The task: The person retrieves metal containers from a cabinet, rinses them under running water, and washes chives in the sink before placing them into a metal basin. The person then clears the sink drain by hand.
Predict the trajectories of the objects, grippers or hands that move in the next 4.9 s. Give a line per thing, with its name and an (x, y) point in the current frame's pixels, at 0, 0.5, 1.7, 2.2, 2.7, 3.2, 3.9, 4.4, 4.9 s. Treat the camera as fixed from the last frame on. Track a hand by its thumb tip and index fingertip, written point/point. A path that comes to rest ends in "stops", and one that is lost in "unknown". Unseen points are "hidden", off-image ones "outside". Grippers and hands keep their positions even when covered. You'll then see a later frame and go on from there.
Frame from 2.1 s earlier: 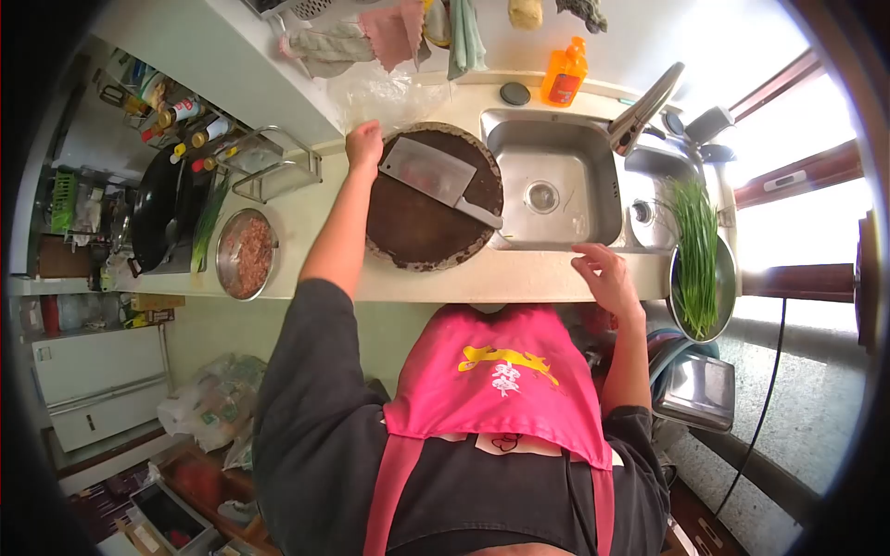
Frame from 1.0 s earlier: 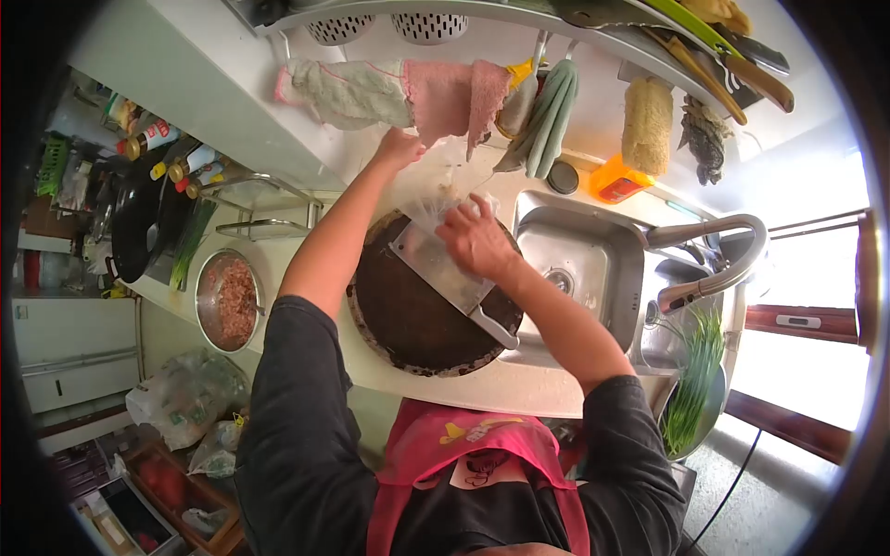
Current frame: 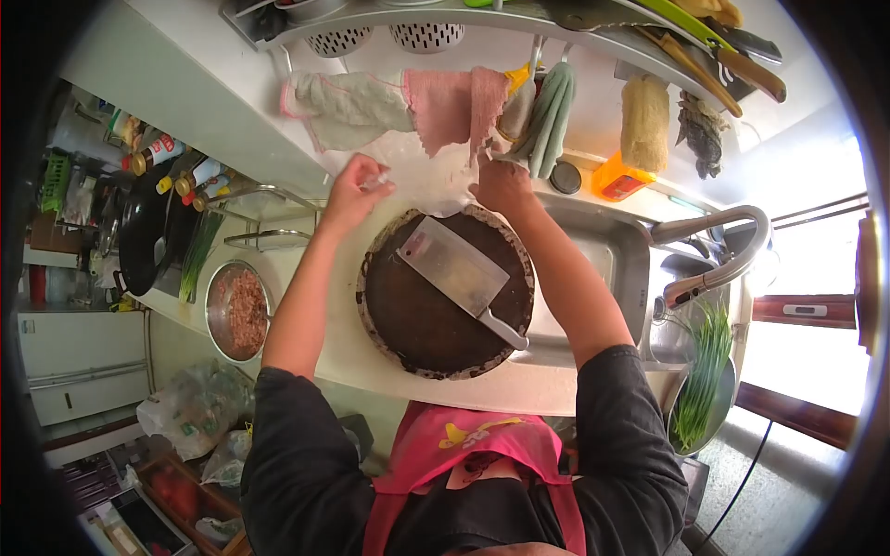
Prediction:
clear plastic bag with scraps: (428, 178) (471, 178) (522, 192) stops
left hand: (387, 180)/(377, 170) (412, 193)/(430, 181) (433, 193)/(421, 186) (431, 191)/(420, 182) (441, 189)/(429, 177) (448, 189)/(457, 185) (454, 183)/(455, 171) stops
right hand: (476, 183)/(487, 149) (518, 223)/(514, 214) (553, 309)/(554, 310) (547, 301)/(548, 305) (554, 314)/(559, 319) (557, 316)/(559, 313) (545, 313)/(544, 314) (558, 316)/(559, 310) (561, 316)/(562, 302)

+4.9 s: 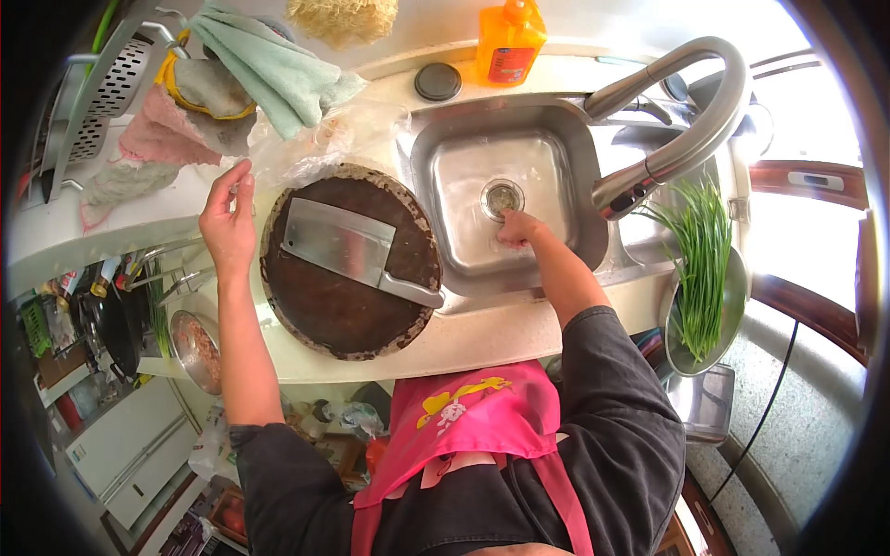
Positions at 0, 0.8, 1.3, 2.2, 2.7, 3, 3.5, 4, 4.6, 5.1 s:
right hand: (505, 237)/(505, 219) (505, 238)/(506, 222) (513, 211)/(516, 194) (506, 239)/(507, 218) stops

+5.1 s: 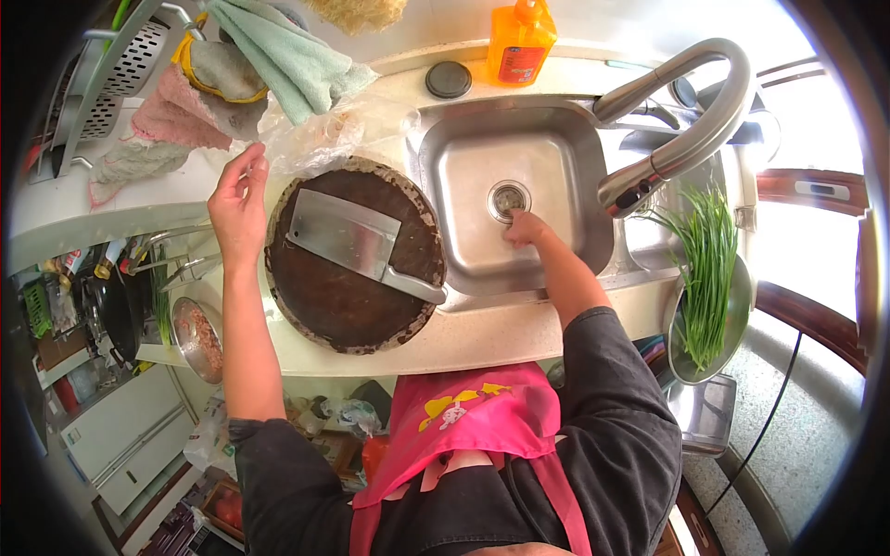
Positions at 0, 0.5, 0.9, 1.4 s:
round metal sink strainer: (509, 200) (509, 200) (509, 201) (478, 163)
left hand: (262, 161)/(260, 147) (263, 161)/(262, 147) (262, 163)/(259, 147) (256, 185)/(250, 155)
right hand: (508, 239)/(513, 217) (511, 237)/(512, 216) (512, 222)/(517, 211) (488, 187)/(484, 184)

